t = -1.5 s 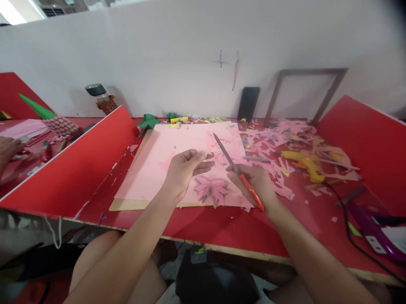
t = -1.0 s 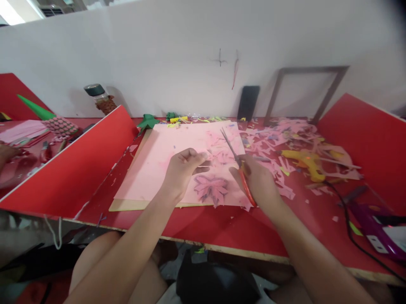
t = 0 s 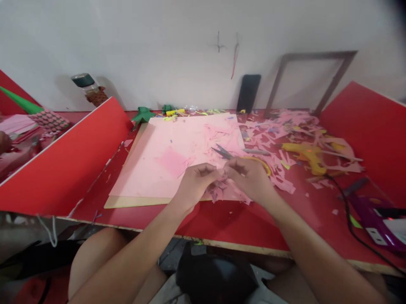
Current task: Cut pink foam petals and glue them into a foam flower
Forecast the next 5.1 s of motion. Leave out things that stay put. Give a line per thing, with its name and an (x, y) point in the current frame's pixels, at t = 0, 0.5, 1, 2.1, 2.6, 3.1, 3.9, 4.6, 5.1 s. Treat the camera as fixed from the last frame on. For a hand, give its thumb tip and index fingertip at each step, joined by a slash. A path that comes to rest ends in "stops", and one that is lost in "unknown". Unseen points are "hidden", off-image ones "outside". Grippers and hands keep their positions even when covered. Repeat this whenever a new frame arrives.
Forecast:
scissors with red and yellow handles: (240, 161) (240, 161) (240, 161) (240, 161) (240, 161) (240, 163) (255, 186) (260, 201) (262, 201)
small pink foam petal: (221, 172) (206, 161) (195, 159) (205, 170) (206, 168) (211, 167) (225, 156) (230, 161) (230, 161)
left hand: (227, 171)/(220, 178) (208, 162)/(206, 159) (197, 160)/(197, 160) (210, 173)/(206, 165) (211, 171)/(205, 166) (215, 169)/(214, 166) (228, 154)/(222, 162) (233, 158)/(225, 168) (234, 159)/(226, 169)
right hand: (226, 167)/(226, 175) (229, 172)/(233, 179) (226, 182)/(233, 189) unknown

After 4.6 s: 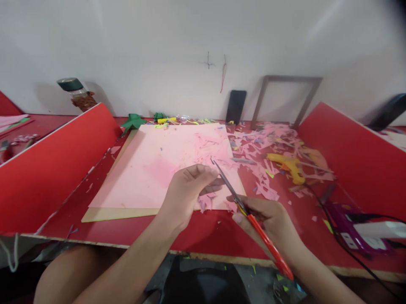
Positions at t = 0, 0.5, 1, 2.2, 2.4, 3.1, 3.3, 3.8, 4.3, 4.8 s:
scissors with red and yellow handles: (246, 211) (247, 212) (249, 202) (256, 213) (256, 212) (270, 186) (273, 186) (263, 191) (259, 199) (246, 218)
small pink foam petal: (216, 171) (217, 172) (214, 169) (213, 179) (214, 179) (239, 195) (240, 195) (242, 205) (219, 173) (218, 174)
left hand: (219, 169)/(212, 179) (220, 170)/(213, 179) (218, 167)/(213, 176) (218, 179)/(214, 193) (218, 180)/(214, 192) (245, 194)/(239, 201) (241, 193)/(242, 187) (246, 204)/(241, 204) (220, 172)/(216, 182) (222, 172)/(217, 182)
right hand: (232, 212)/(233, 219) (234, 211)/(234, 219) (236, 212)/(236, 207) (245, 214)/(242, 218) (245, 213)/(242, 216) (243, 196)/(249, 183) (247, 196)/(252, 183) (247, 200)/(243, 189) (244, 206)/(239, 197) (231, 216)/(229, 215)

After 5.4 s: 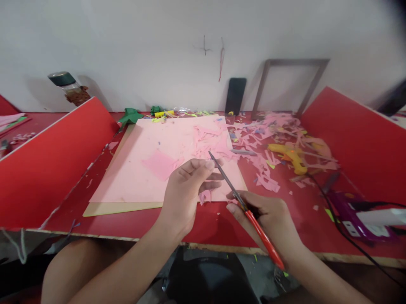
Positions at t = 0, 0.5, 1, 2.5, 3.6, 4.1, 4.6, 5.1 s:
scissors with red and yellow handles: (244, 207) (247, 179) (246, 171) stops
small pink foam petal: (214, 163) (221, 172) (236, 187) (219, 187) (214, 194) (214, 188) (216, 184) (226, 179)
left hand: (215, 161)/(213, 171) (223, 168)/(223, 176) (230, 177)/(226, 182) (174, 164)/(175, 160) (211, 193)/(212, 194) (203, 151)/(205, 148) (195, 145)/(196, 142) (220, 176)/(213, 169)
right hand: (229, 204)/(229, 204) (252, 186)/(248, 178) (241, 184)/(239, 192) (223, 189)/(222, 195) (221, 193)/(217, 197) (220, 191)/(216, 195) (222, 188)/(219, 192) (231, 180)/(231, 184)

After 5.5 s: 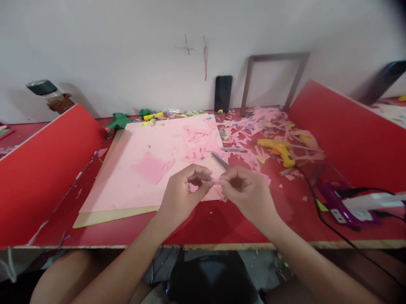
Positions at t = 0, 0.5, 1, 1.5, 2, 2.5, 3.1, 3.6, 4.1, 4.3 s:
small pink foam petal: (218, 182) (223, 175) (221, 179) (219, 183) (219, 187) (220, 186) (224, 172) hidden hidden hidden
pink foam scrap: hidden hidden hidden hidden hidden hidden (198, 129) (213, 137) (204, 174) (202, 179)
left hand: (215, 182)/(212, 177) (178, 147)/(180, 145) (195, 152)/(198, 150) (191, 134)/(194, 135) (195, 128)/(192, 127) (203, 151)/(203, 150) (206, 129)/(201, 131) (217, 132)/(213, 138) (209, 172)/(204, 178) (205, 177)/(206, 181)
right hand: (224, 183)/(225, 187) (227, 177)/(228, 182) (225, 180)/(227, 185) (222, 185)/(224, 189) (224, 189)/(224, 192) (223, 187)/(224, 190) (229, 173)/(228, 176) (220, 137)/(221, 141) (230, 179)/(231, 183) (223, 185)/(224, 189)

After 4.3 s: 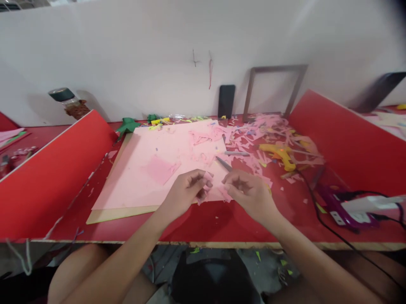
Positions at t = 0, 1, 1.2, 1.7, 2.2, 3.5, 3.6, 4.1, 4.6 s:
scissors with red and yellow handles: (230, 169) (230, 169) (230, 169) (230, 169) (230, 169) (260, 163) (263, 157) (242, 186) (244, 203)
pink foam scrap: (208, 179) (222, 189) (222, 189) (221, 192) (228, 189) (201, 164) (201, 164) (206, 164) (214, 173)
left hand: (211, 178)/(211, 182) (226, 194)/(226, 189) (226, 193)/(225, 192) (227, 193)/(224, 198) (232, 188)/(228, 198) (204, 162)/(202, 172) (205, 162)/(202, 172) (208, 163)/(203, 175) (216, 172)/(210, 181)
right hand: (227, 185)/(228, 189) (230, 190)/(232, 194) (230, 192)/(234, 196) (227, 189)/(229, 196) (231, 183)/(233, 193) (254, 176)/(251, 162) (255, 171)/(250, 162) (236, 197)/(224, 184) (228, 207)/(224, 213)

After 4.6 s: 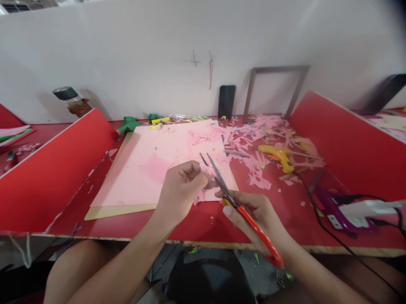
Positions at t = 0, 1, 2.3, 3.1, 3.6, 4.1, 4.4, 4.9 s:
scissors with red and yellow handles: (235, 203) (236, 206) (236, 193) (255, 181) (236, 202) (236, 202) (236, 204) (266, 181)
pink foam scrap: (209, 173) (209, 176) (226, 203) (233, 190) (215, 173) (216, 174) (215, 173) (233, 188)
left hand: (211, 172)/(204, 181) (214, 173)/(206, 181) (222, 212)/(228, 210) (232, 188)/(228, 197) (216, 175)/(213, 184) (216, 173)/(215, 183) (216, 174)/(216, 182) (235, 187)/(229, 202)
right hand: (221, 208)/(218, 213) (223, 208)/(223, 216) (228, 206)/(225, 192) (233, 190)/(242, 181) (222, 206)/(219, 203) (223, 203)/(220, 205) (220, 206)/(219, 204) (239, 190)/(243, 178)

